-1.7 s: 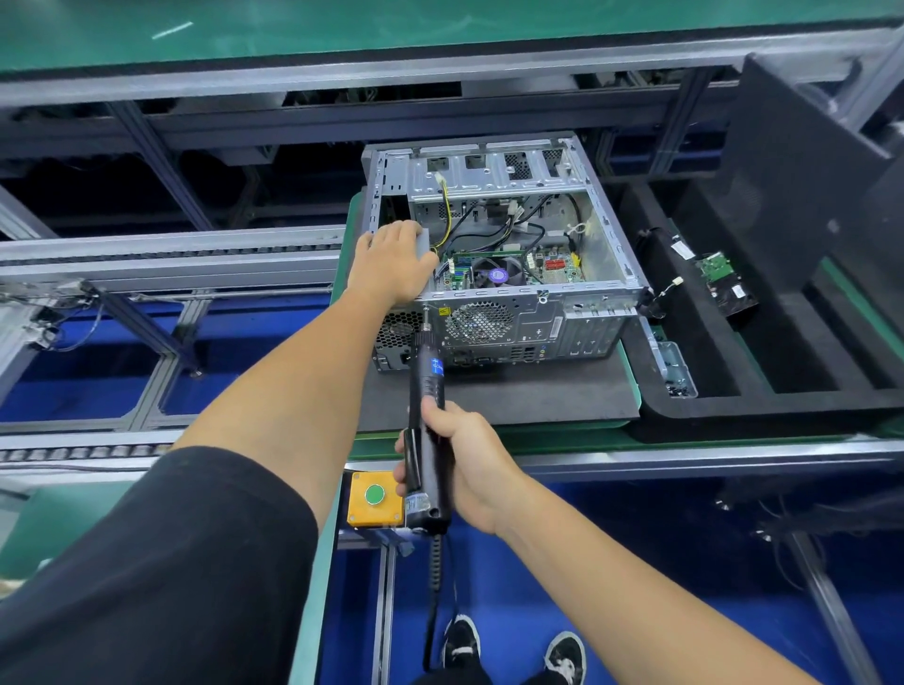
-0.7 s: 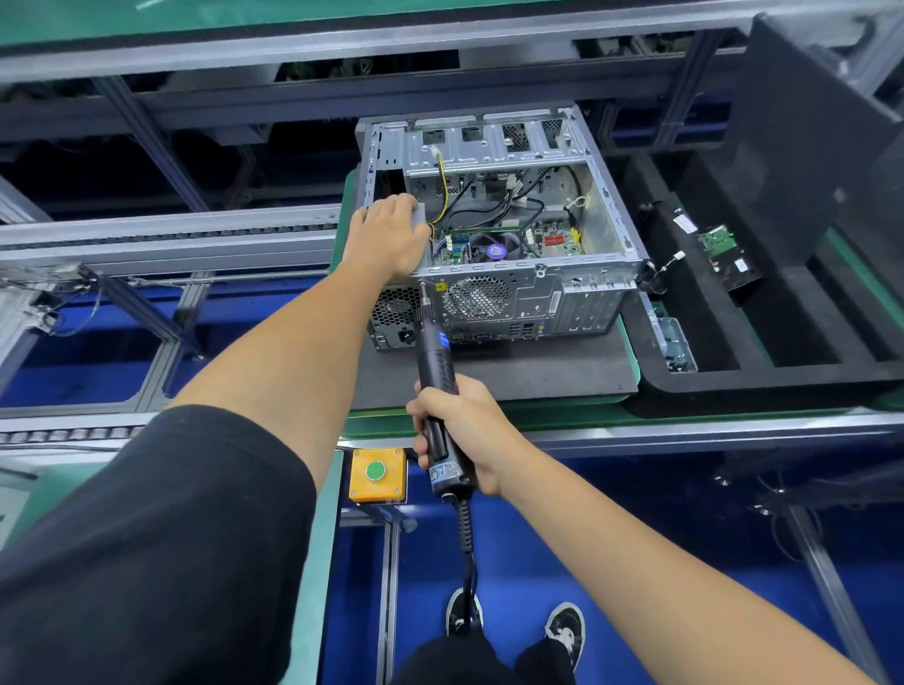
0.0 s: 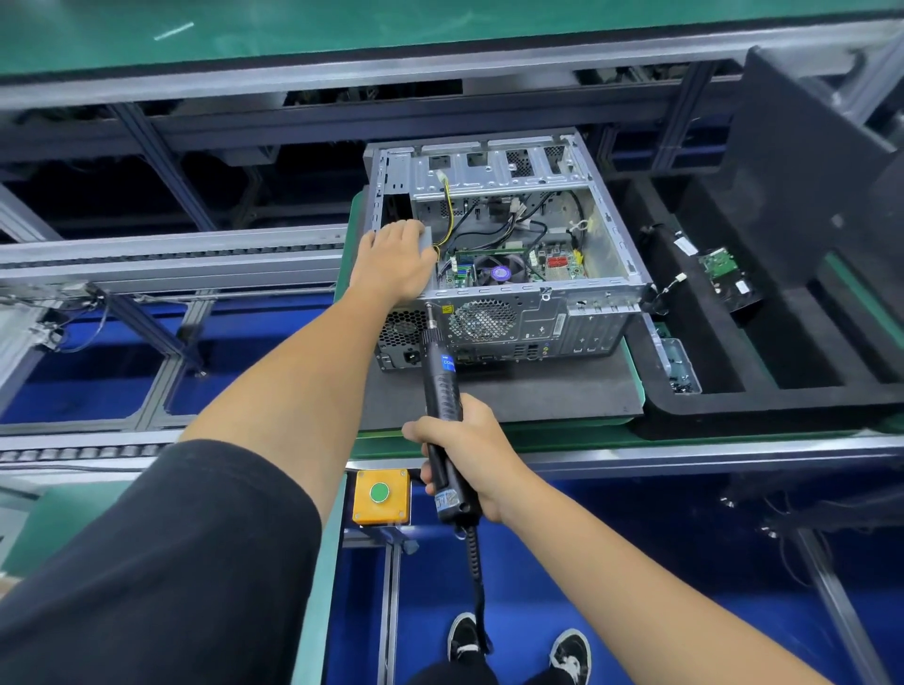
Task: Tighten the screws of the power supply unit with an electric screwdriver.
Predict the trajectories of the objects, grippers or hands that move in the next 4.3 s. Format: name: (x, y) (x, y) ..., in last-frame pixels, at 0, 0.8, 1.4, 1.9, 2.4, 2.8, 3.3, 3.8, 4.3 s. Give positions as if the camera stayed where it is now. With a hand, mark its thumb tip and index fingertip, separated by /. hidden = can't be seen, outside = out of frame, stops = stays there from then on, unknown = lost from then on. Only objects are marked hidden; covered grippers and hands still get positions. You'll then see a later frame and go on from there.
black electric screwdriver: (446, 419) (509, 348) (749, 264) (740, 336) (728, 332) stops
left hand: (424, 241)/(420, 224) (437, 241)/(423, 222) (705, 235)/(699, 236) (678, 347)/(677, 346) (682, 342)/(677, 350) (687, 336)/(683, 347) (678, 337)/(689, 345) (688, 336)/(697, 336) (675, 339)/(672, 342)
right hand: (404, 430)/(431, 418) (466, 354)/(487, 351) (714, 272)/(723, 273) (720, 342)/(725, 338) (712, 338)/(715, 334) stops

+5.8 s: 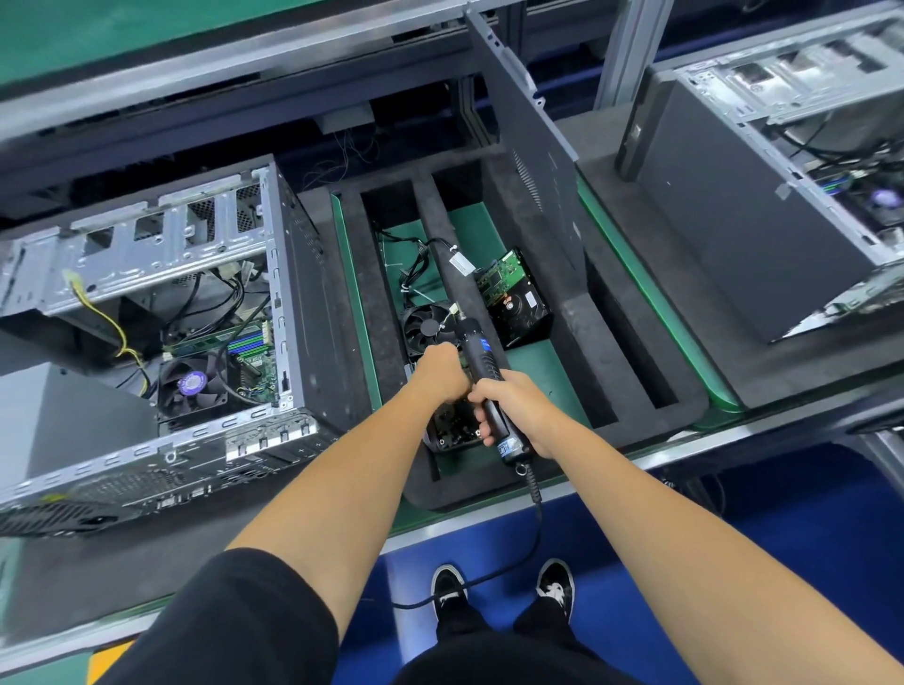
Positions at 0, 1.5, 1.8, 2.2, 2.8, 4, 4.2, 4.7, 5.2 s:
black electric screwdriver: (493, 388) (498, 422) (478, 430) (279, 529) outside outside outside outside outside
left hand: (456, 373)/(453, 372) (433, 302)/(422, 319) (422, 286)/(413, 305) (255, 311)/(273, 342) (29, 504)/(45, 534) (10, 400)/(5, 375) (9, 403)/(6, 378) outside/(5, 381) outside/(6, 383)
right hand: (471, 398)/(473, 395) (483, 446)/(480, 427) (458, 456)/(455, 433) (227, 543)/(262, 527) outside outside outside outside outside

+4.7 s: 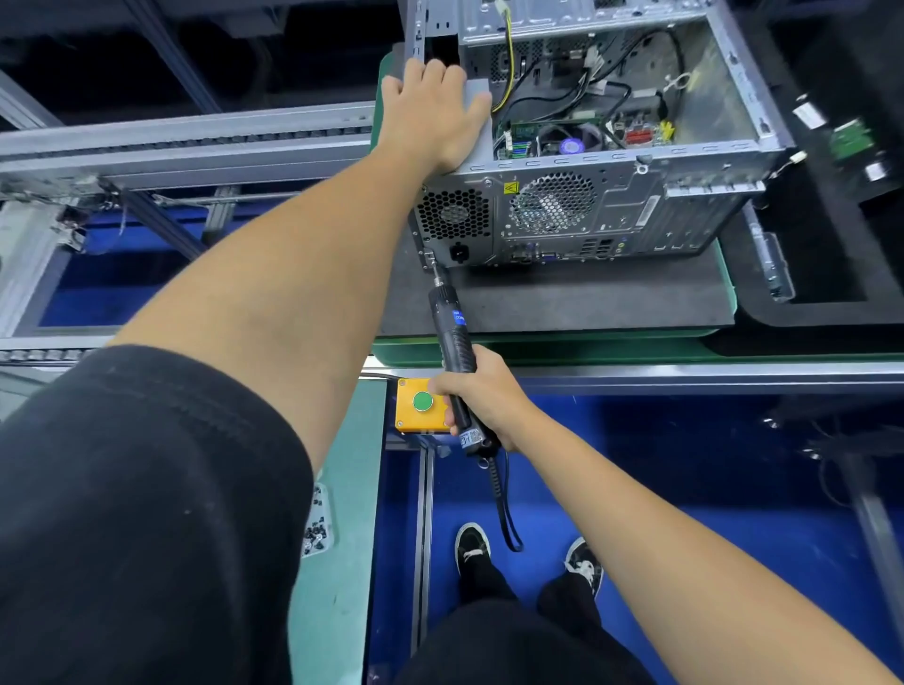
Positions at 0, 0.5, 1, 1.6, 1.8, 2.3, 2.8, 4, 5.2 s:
black electric screwdriver: (460, 366) (456, 355) (457, 354) (457, 352) (458, 352) (450, 354) (445, 355) (438, 359) (453, 356)
left hand: (476, 88)/(451, 86) (466, 89)/(451, 88) (468, 88)/(453, 87) (468, 89)/(453, 85) (467, 89)/(452, 85) (468, 91)/(453, 88) (467, 92)/(454, 85) (404, 240)/(412, 252) (426, 241)/(432, 247)
right hand: (429, 387)/(447, 371) (424, 377)/(445, 361) (423, 376)/(445, 360) (424, 374)/(444, 358) (424, 371)/(444, 357) (417, 372)/(435, 357) (413, 372)/(432, 361) (395, 366)/(423, 357) (417, 363)/(428, 354)

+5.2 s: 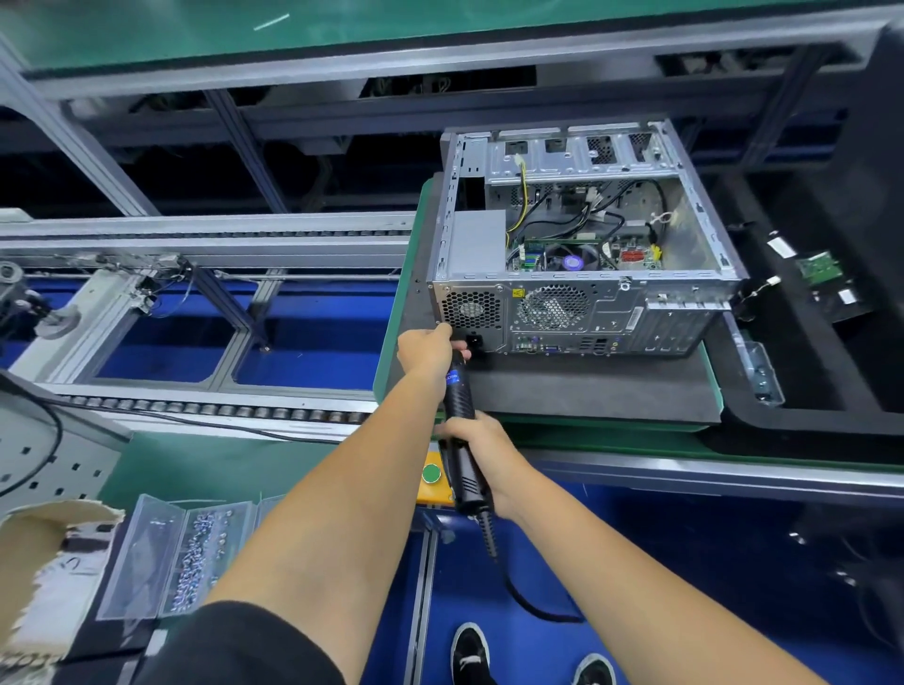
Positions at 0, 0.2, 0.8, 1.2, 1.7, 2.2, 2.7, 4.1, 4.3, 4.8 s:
black electric screwdriver: (462, 431) (462, 425) (474, 422) (469, 424) (469, 425) (478, 425) (471, 426) (471, 429) (478, 428) (488, 430)
right hand: (430, 433)/(440, 426) (426, 434)/(435, 424) (461, 443)/(454, 407) (479, 466)/(445, 410) (488, 479)/(445, 404) (449, 424)/(457, 435) (452, 414)/(454, 444) (440, 438)/(457, 430) (456, 441)/(465, 429) (449, 452)/(467, 427)

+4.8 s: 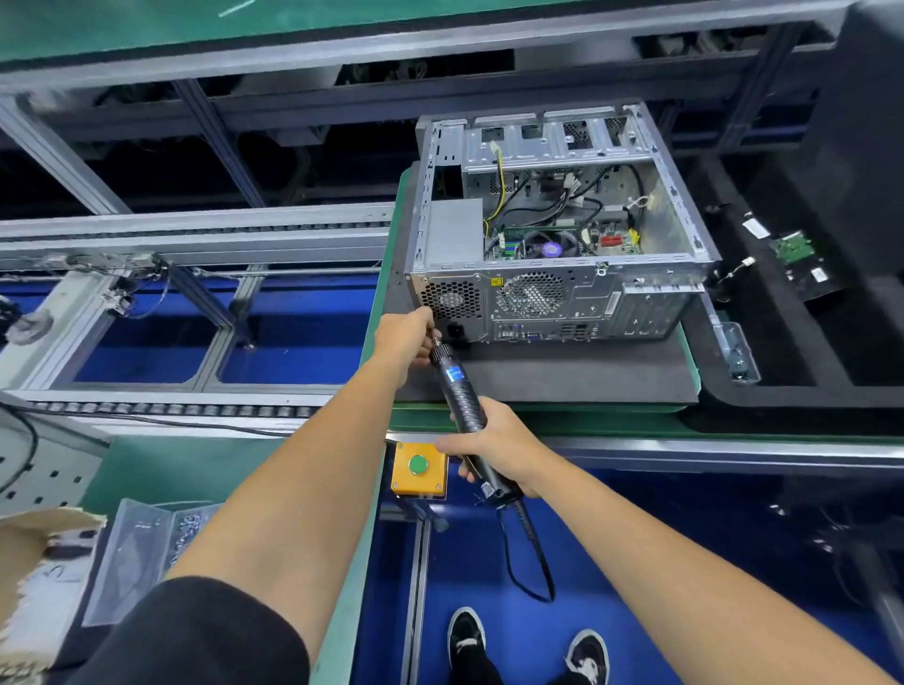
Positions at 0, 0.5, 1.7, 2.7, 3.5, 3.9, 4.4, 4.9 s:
black electric screwdriver: (470, 419) (476, 419) (452, 421) (444, 426) stops
right hand: (432, 443)/(449, 417) (438, 432)/(458, 411) (416, 432)/(426, 409) (408, 434)/(420, 411) (409, 436)/(423, 413) stops

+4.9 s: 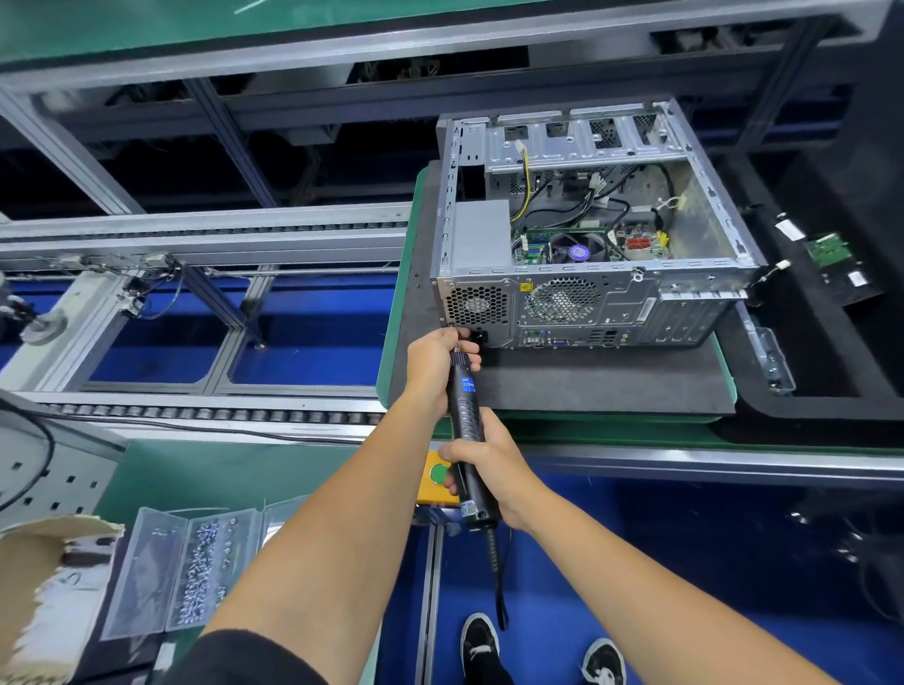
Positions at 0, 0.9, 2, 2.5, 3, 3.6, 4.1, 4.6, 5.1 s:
right hand: (436, 455)/(447, 424) (437, 445)/(446, 422) (490, 450)/(468, 440) (501, 477)/(459, 433) (461, 433)/(460, 442) (441, 457)/(462, 430) (439, 461)/(457, 433) (437, 457)/(453, 430) (427, 450)/(446, 433)

